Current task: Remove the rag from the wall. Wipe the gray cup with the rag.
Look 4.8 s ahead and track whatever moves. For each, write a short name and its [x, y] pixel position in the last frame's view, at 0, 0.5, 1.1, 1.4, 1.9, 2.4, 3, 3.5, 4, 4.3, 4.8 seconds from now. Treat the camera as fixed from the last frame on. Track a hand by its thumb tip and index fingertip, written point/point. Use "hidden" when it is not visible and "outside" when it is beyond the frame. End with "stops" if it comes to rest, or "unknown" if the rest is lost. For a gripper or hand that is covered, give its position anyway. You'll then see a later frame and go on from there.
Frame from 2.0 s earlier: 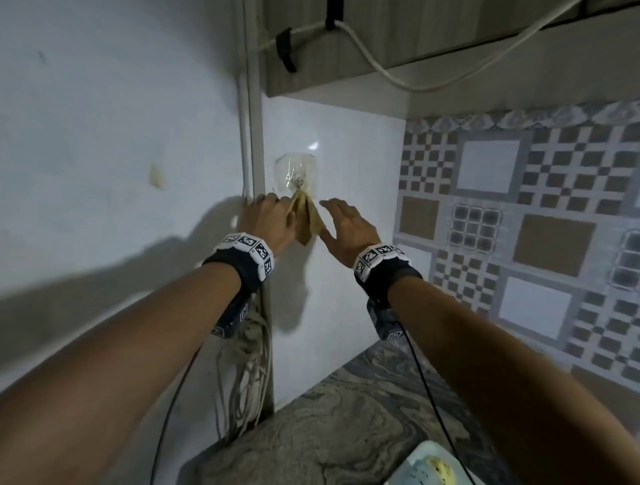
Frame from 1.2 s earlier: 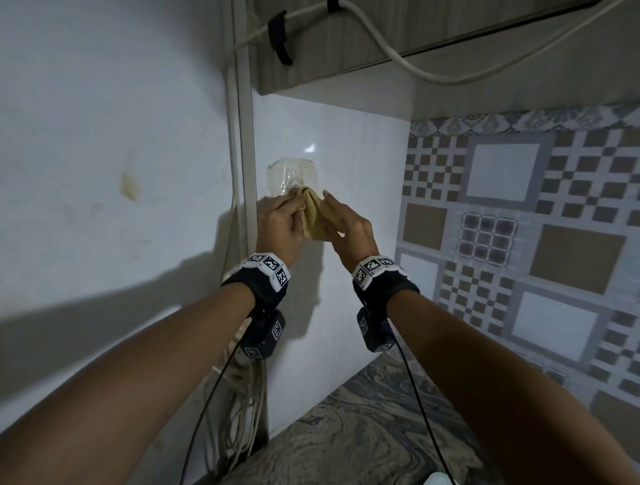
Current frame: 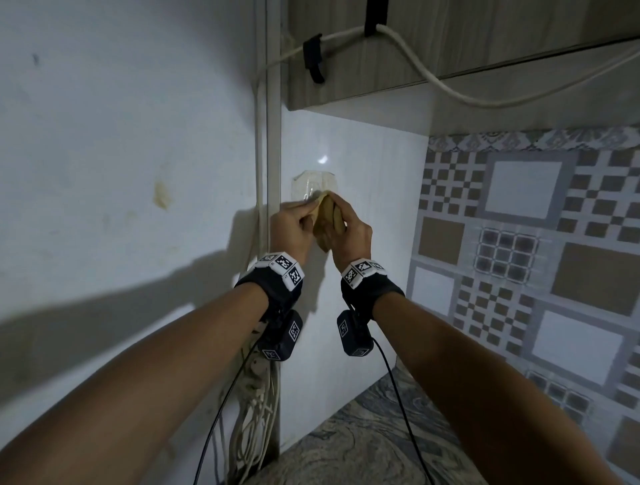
yellow rag: [323, 218] [394, 323] outside outside outside outside outside outside outside outside outside
left hand: [309, 218]/[317, 198] [377, 316]/[379, 297] outside outside outside outside outside outside outside outside outside/[540, 466]
right hand: [327, 218]/[330, 197] [404, 328]/[403, 298] outside outside outside outside outside outside outside outside outside

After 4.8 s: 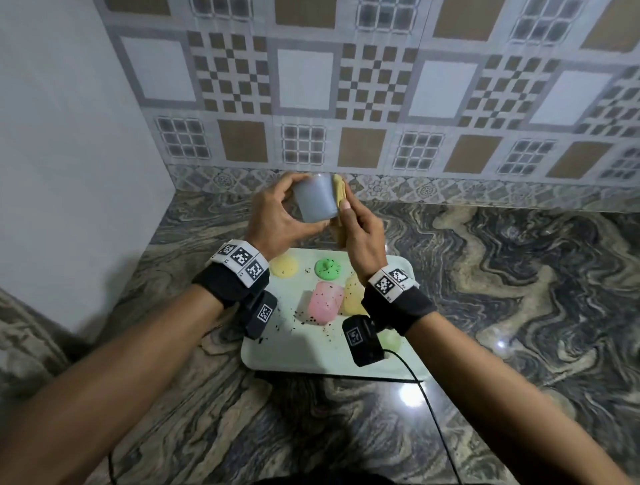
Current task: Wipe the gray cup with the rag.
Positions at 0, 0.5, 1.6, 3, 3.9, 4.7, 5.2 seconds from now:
yellow rag: [339, 193] [348, 187] [329, 171] [352, 168] [350, 161] [349, 157] [350, 153]
gray translucent cup: [315, 198] [319, 192] [318, 188] [326, 176] [326, 172] [324, 165] [324, 164]
left hand: [326, 224]/[308, 182] [328, 221]/[310, 177] [341, 212]/[322, 164] [335, 205]/[317, 149] [340, 203]/[324, 137] [333, 185]/[315, 137] [332, 163]/[317, 129]
right hand: [340, 202]/[340, 185] [349, 192]/[352, 177] [337, 189]/[339, 160] [352, 179]/[353, 158] [351, 176]/[355, 154] [347, 177]/[356, 150] [348, 174]/[358, 146]

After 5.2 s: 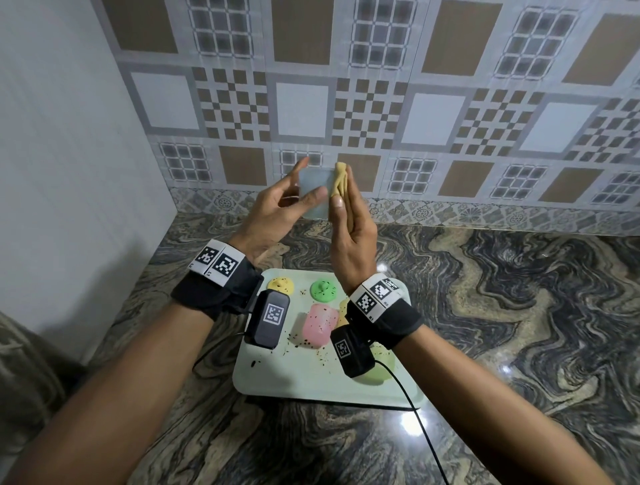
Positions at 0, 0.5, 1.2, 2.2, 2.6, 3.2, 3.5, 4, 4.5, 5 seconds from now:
yellow rag: [340, 181] [345, 183] [318, 180] [318, 183] [312, 181] [313, 179] [312, 197] [304, 255] [313, 262] [314, 270]
gray translucent cup: [315, 191] [318, 191] [303, 201] [292, 196] [293, 200] [295, 200] [292, 214] [288, 270] [295, 275] [301, 283]
left hand: [322, 191]/[309, 158] [303, 188]/[303, 171] [296, 204]/[288, 164] [305, 206]/[293, 157] [295, 204]/[286, 165] [295, 204]/[287, 166] [296, 216]/[285, 180] [298, 278]/[283, 236] [304, 289]/[293, 244] [308, 295]/[298, 252]
right hand: [338, 201]/[348, 174] [341, 197]/[348, 174] [325, 199]/[321, 173] [326, 196]/[318, 175] [323, 197]/[317, 173] [324, 193]/[315, 171] [321, 207]/[312, 189] [313, 269]/[306, 249] [323, 272]/[312, 252] [329, 282]/[317, 262]

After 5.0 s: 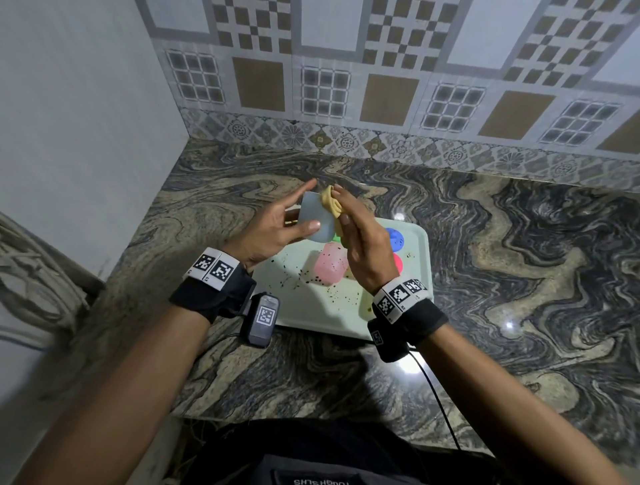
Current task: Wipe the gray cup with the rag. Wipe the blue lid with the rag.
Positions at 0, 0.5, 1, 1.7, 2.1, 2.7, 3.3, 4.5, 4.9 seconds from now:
yellow rag: [332, 203] [345, 205] [327, 198] [324, 194] [435, 215] [443, 233] [404, 190] [404, 199] [401, 199]
gray translucent cup: [317, 216] [322, 213] [274, 215] [229, 213] [226, 223] stops
blue lid with knob: [395, 240] [395, 240] [395, 240] [395, 240] [395, 240] [405, 227] [388, 184] [386, 203] [388, 196]
left hand: [324, 228]/[315, 183] [320, 226]/[318, 182] [282, 219]/[271, 190] [251, 209]/[224, 192] [386, 234]/[393, 222] [400, 246]/[401, 221] [390, 201]/[381, 178] [369, 204]/[381, 190] [371, 197]/[383, 187]
right hand: [346, 217]/[335, 195] [352, 216]/[343, 193] [339, 203]/[328, 190] [335, 199]/[328, 188] [442, 223]/[435, 212] [450, 238]/[445, 227] [409, 196]/[405, 184] [404, 199]/[401, 185] [400, 200]/[406, 181]

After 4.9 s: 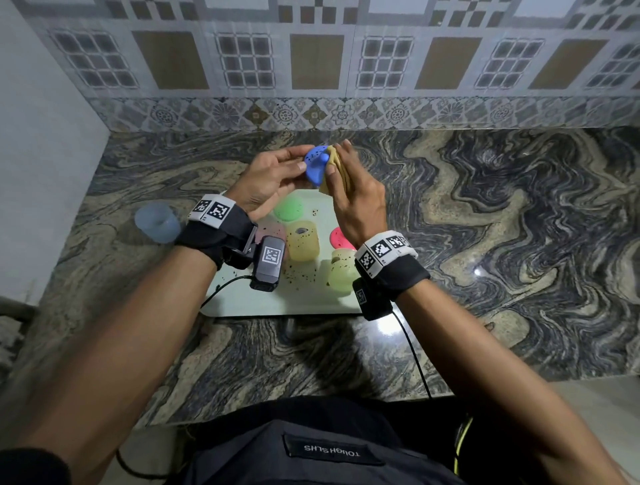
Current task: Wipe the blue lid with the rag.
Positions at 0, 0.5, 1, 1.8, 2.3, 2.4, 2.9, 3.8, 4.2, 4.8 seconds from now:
yellow rag: [334, 166] [331, 161] [334, 151] [334, 144] [339, 145] [339, 142] [334, 143] [349, 142] [335, 140] [345, 122]
blue lid with knob: [316, 165] [314, 165] [317, 155] [318, 153] [322, 155] [324, 161] [321, 168] [329, 143] [316, 149] [317, 160]
left hand: [305, 168]/[315, 156] [303, 153]/[316, 149] [313, 167]/[313, 143] [304, 143]/[311, 143] [307, 157]/[314, 139] [307, 163]/[315, 143] [303, 169]/[312, 148] [322, 154]/[324, 132] [301, 155]/[312, 128] [297, 161]/[305, 144]
right hand: [332, 167]/[336, 146] [333, 165]/[333, 147] [336, 166]/[338, 141] [339, 153]/[341, 129] [347, 150]/[339, 133] [353, 147]/[345, 130] [348, 153]/[338, 138] [348, 144]/[351, 125] [338, 147]/[331, 122] [344, 125]/[343, 115]

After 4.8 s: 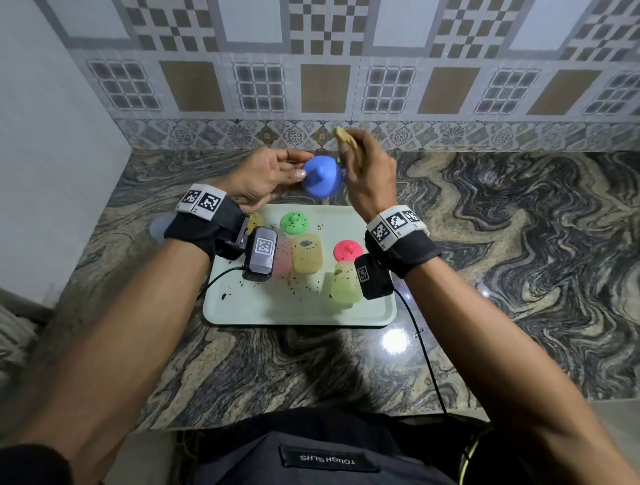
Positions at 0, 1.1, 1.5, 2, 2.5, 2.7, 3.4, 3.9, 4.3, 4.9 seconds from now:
yellow rag: [348, 142] [344, 137] [347, 133] [332, 141] [332, 140] [334, 138] [300, 160] [302, 134] [313, 133] [288, 146]
blue lid with knob: [321, 176] [316, 173] [315, 174] [324, 166] [317, 155] [322, 155] [286, 145] [296, 146] [304, 144] [276, 127]
left hand: [302, 177]/[311, 162] [298, 175]/[306, 156] [299, 180]/[302, 163] [306, 166]/[312, 152] [317, 170]/[313, 148] [313, 155]/[315, 146] [284, 154]/[283, 145] [302, 160]/[290, 138] [308, 159]/[296, 134] [275, 140]/[264, 124]
right hand: [347, 145]/[346, 136] [352, 147]/[347, 138] [357, 142]/[351, 132] [343, 149]/[336, 133] [339, 149]/[332, 150] [343, 145]/[334, 149] [316, 169]/[306, 154] [316, 150]/[309, 140] [324, 141]/[319, 152] [302, 153]/[291, 149]

